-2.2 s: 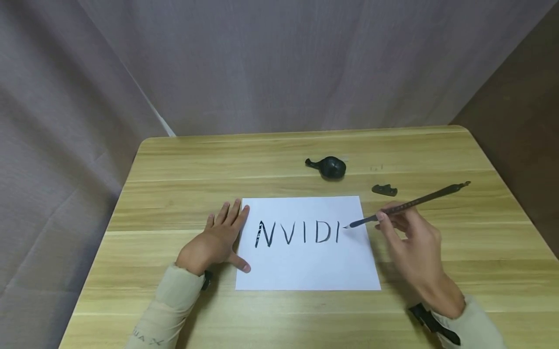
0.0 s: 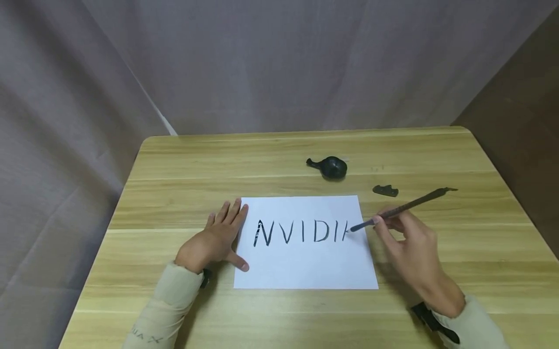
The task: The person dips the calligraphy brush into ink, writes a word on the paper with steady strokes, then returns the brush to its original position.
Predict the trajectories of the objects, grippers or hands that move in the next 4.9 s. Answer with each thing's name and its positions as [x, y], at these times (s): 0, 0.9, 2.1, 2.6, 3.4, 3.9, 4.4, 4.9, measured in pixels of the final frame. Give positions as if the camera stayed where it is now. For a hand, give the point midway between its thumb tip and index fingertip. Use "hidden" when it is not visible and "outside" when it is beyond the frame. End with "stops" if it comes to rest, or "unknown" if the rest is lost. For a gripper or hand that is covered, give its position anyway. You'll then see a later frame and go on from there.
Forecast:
dark calligraphy brush: [399, 209] [396, 203] [404, 207] [396, 204] [400, 206] [416, 207] [425, 215] [400, 236]
right hand: [385, 216] [386, 208] [391, 214] [387, 211] [391, 212] [401, 212] [402, 213] [395, 224]

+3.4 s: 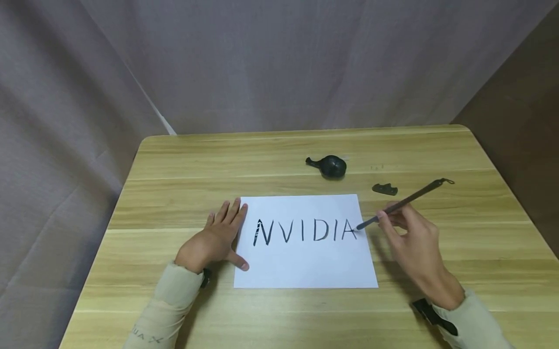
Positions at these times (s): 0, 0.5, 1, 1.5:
dark calligraphy brush: [399, 205] [415, 205] [424, 214] [399, 235]
right hand: [390, 211] [400, 211] [401, 212] [394, 223]

